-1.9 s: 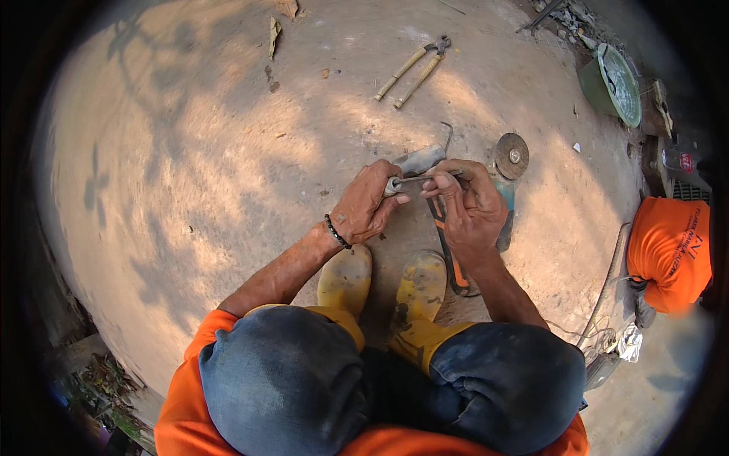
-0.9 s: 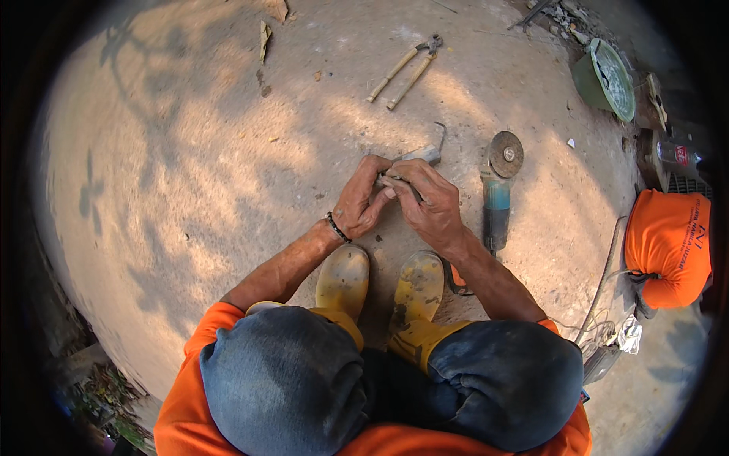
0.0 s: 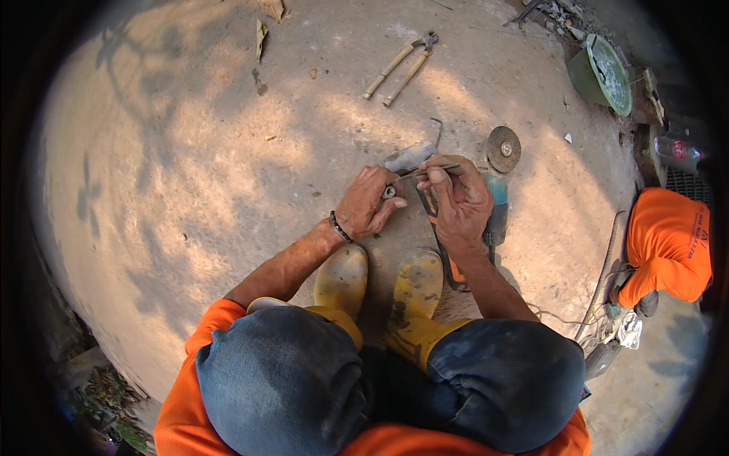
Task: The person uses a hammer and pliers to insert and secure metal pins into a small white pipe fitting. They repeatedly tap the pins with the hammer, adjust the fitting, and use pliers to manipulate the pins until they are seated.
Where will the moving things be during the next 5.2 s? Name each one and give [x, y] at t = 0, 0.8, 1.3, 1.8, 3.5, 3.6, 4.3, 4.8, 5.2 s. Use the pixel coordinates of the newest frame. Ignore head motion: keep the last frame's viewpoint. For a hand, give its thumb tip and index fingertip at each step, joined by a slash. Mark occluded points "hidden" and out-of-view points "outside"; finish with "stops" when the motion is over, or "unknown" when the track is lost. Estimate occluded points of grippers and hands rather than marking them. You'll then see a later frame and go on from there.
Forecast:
wooden handle with white hollow end fitting: [388, 192] [384, 190] [376, 182] [367, 175] hidden hidden [365, 177] [368, 170] [361, 156]
thin metal pin: [426, 172] [416, 179] [394, 185] hidden hidden hidden hidden hidden [392, 124]
hammer with orange and black handle: [425, 196] [425, 196] [425, 196] [425, 196] [431, 190] [440, 185] [454, 187] [431, 181] [456, 190]
left hand: [401, 199]/[398, 184] [399, 200]/[393, 182] [388, 192]/[390, 180] [373, 176]/[377, 172] [367, 179]/[372, 178] [367, 179]/[372, 178] [367, 177]/[374, 175] [369, 174]/[371, 169] [377, 162]/[359, 158]
right hand: [427, 174]/[428, 160] [416, 179]/[419, 168] [388, 193]/[387, 181] [413, 197]/[431, 179] [459, 234]/[472, 212] [458, 232]/[473, 211] [449, 223]/[467, 202] [446, 219]/[463, 202] [454, 223]/[464, 220]

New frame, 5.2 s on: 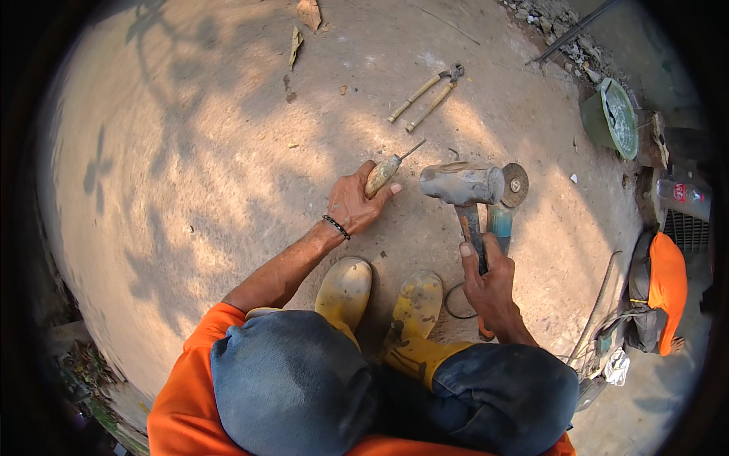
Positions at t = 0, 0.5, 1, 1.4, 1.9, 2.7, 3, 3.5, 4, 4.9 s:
wooden handle with white hollow end fitting: [379, 177] [366, 206] [361, 202] [368, 195] [356, 185] [358, 177] [356, 185] [359, 191] [364, 212] [331, 214]
thin metal pin: [412, 149] [405, 152] [396, 155] [401, 164] [394, 166] [406, 180] [404, 186] [402, 198] [401, 223] [397, 214]
hammer with orange and black handle: [469, 219] [460, 223] [472, 229] [438, 225] stops
pliers with long yellowish handles: [428, 96] [428, 96] [428, 96] [428, 96] [429, 90] [432, 221] [426, 225] [425, 223] [421, 252] [428, 245]
left hand: [394, 184]/[376, 178] [378, 219]/[355, 226] [382, 221]/[362, 223] [379, 199]/[382, 202] [379, 201]/[362, 173] [370, 198]/[368, 165] [369, 206]/[363, 173] [368, 213]/[366, 181] [358, 224]/[366, 198] [354, 231]/[350, 210]
right hand: [461, 249]/[470, 248] [453, 249]/[464, 239] [460, 253]/[471, 246] [440, 215]/[454, 227] [413, 99]/[450, 92] [422, 241]/[421, 239] [422, 244]/[419, 227] [427, 242]/[425, 222] [407, 272]/[422, 270] [425, 266]/[430, 259]

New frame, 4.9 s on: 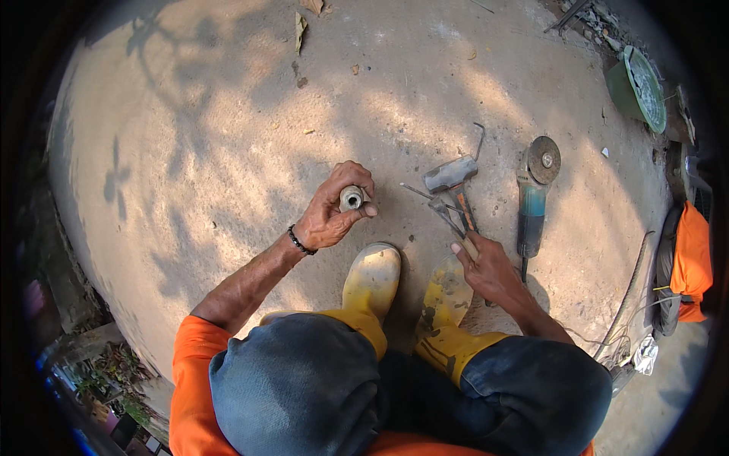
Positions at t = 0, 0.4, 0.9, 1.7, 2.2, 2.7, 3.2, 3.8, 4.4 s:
wooden handle with white hollow end fitting: [352, 199] [367, 189] [355, 188] [401, 176] stops
thin metal pin: [424, 195] [417, 188] [412, 205] [445, 188] [421, 185] [420, 182] [419, 184] [412, 182] [408, 180]
pliers with long yellowish handles: [457, 228] [439, 229] [420, 264] stops
left hand: [378, 216]/[372, 195] [392, 203]/[386, 189] [383, 200]/[376, 187] [417, 187]/[412, 168] [409, 187]/[415, 168] [408, 186]/[414, 167] [409, 186]/[413, 168] [403, 186]/[413, 166] [412, 187]/[418, 163]
right hand: [455, 249]/[461, 242] [439, 246]/[431, 237] [416, 236]/[430, 231] [466, 189]/[458, 180] [424, 194]/[417, 176] [423, 197]/[418, 177] [422, 195]/[419, 179] [420, 193]/[414, 177] [424, 181]/[417, 166]

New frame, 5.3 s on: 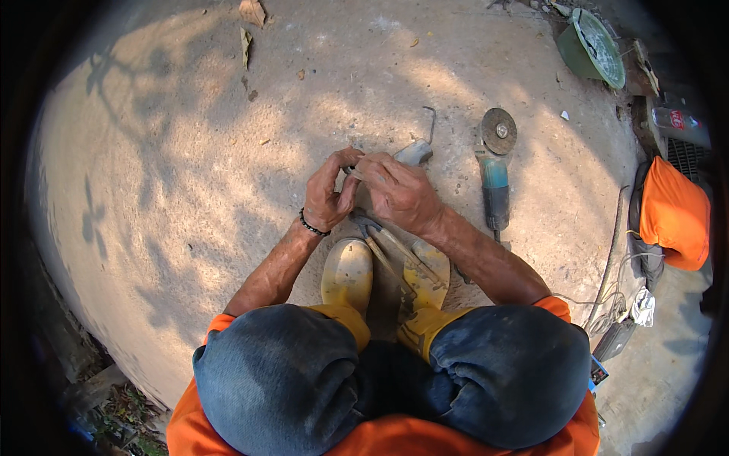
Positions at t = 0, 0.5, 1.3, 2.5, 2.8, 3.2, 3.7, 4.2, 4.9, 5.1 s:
wooden handle with white hollow end fitting: [347, 170] [346, 173] hidden hidden hidden hidden [360, 171] [381, 182] [359, 202] [394, 202]
thin metal pin: [355, 170] hidden hidden hidden hidden hidden hidden [417, 179] [417, 219] hidden
hammer with orange and black handle: [416, 155] [416, 155] [460, 178] [435, 202] [439, 211] [443, 212] [459, 193] [428, 194] stops
left hand: [354, 173]/[357, 159] [345, 171]/[352, 172] [357, 174]/[368, 176] [352, 177]/[367, 172] [353, 174]/[372, 165] [356, 174]/[372, 169] [363, 176]/[365, 159] [388, 196]/[386, 169] [364, 191]/[369, 178] [391, 197]/[392, 178]
right hand: [371, 179]/[361, 164] [367, 187]/[366, 157] [452, 233]/[459, 215] [455, 240]/[461, 219] [457, 240]/[464, 225] [456, 246]/[461, 228] [455, 233]/[467, 220] [431, 188]/[445, 178] [421, 219]/[430, 204] [393, 224]/[397, 217]

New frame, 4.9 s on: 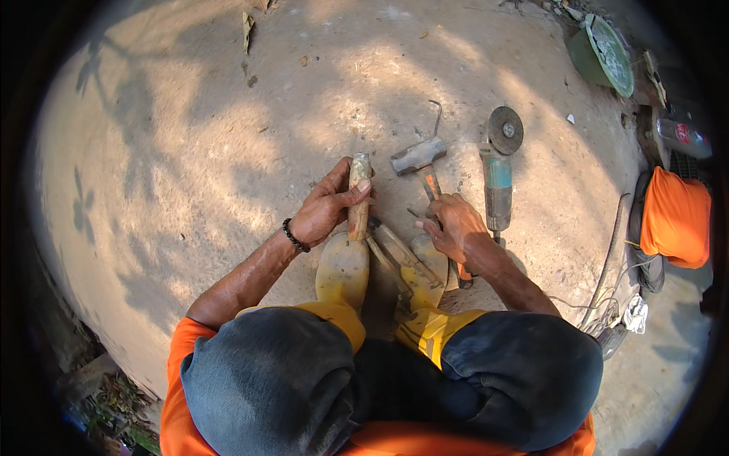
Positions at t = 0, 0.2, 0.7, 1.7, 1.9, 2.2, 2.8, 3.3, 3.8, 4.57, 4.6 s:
wooden handle with white hollow end fitting: [359, 196] [395, 197] [445, 166] [395, 181] [368, 142] [361, 130] [369, 149] [375, 152] hidden hidden hidden
thin metal pin: [417, 215] hidden hidden hidden hidden [401, 208] [398, 151] [387, 158] hidden hidden hidden
hammer with orange and black handle: [432, 188] [432, 188] [432, 188] [432, 188] [432, 188] [432, 188] [432, 188] [432, 188] [432, 188] [441, 175] [446, 173]
left hand: [364, 185]/[370, 171] [392, 192]/[393, 173] [378, 192]/[382, 192] [395, 198]/[398, 164] [369, 158]/[363, 127] [364, 143]/[354, 116] [369, 161]/[360, 135] [373, 160]/[367, 138] [375, 162]/[383, 142] [359, 161]/[379, 147] [359, 161]/[379, 147]
right hand: [421, 216]/[431, 201] [393, 221]/[397, 213] [443, 178]/[455, 162] [416, 213]/[402, 187] [414, 213]/[393, 204] [421, 210]/[412, 202] [438, 152]/[441, 146] [394, 167]/[392, 156] [387, 163]/[386, 150] [434, 193]/[436, 199] [438, 192]/[439, 197]

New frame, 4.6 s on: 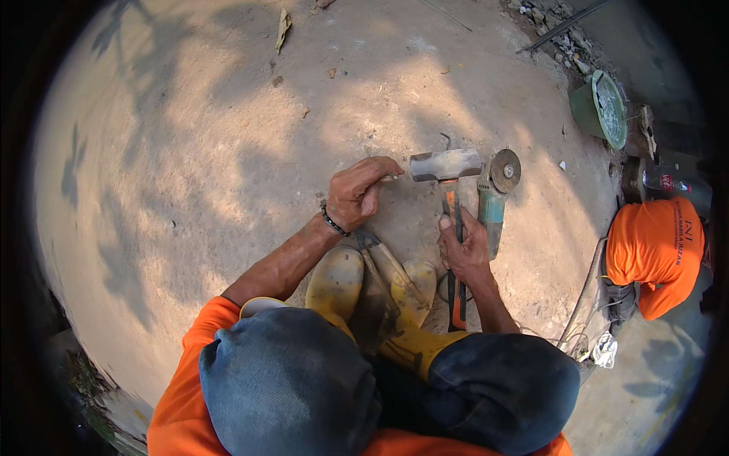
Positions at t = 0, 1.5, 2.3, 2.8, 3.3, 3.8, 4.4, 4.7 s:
wooden handle with white hollow end fitting: hidden hidden [384, 157] [418, 179] [386, 190] [388, 183] [391, 179] [390, 178]
thin metal pin: hidden hidden [388, 147] [461, 171] [429, 177] [406, 192] [416, 177] [408, 177]
hammer with orange and black handle: [451, 203] [467, 226] [439, 204] [437, 249] stops
left hand: [372, 180]/[395, 170] [372, 180]/[393, 166] [395, 169]/[390, 141] [427, 197]/[422, 161] [398, 214]/[395, 184] [396, 199]/[391, 171] [400, 192]/[394, 166] [398, 185]/[397, 167]
right hand: [441, 219]/[440, 224] [459, 247]/[475, 227] [426, 212]/[429, 225] [443, 172]/[442, 172] [431, 191]/[427, 196] [413, 199]/[412, 186] [410, 185]/[410, 172] [408, 186]/[407, 173]

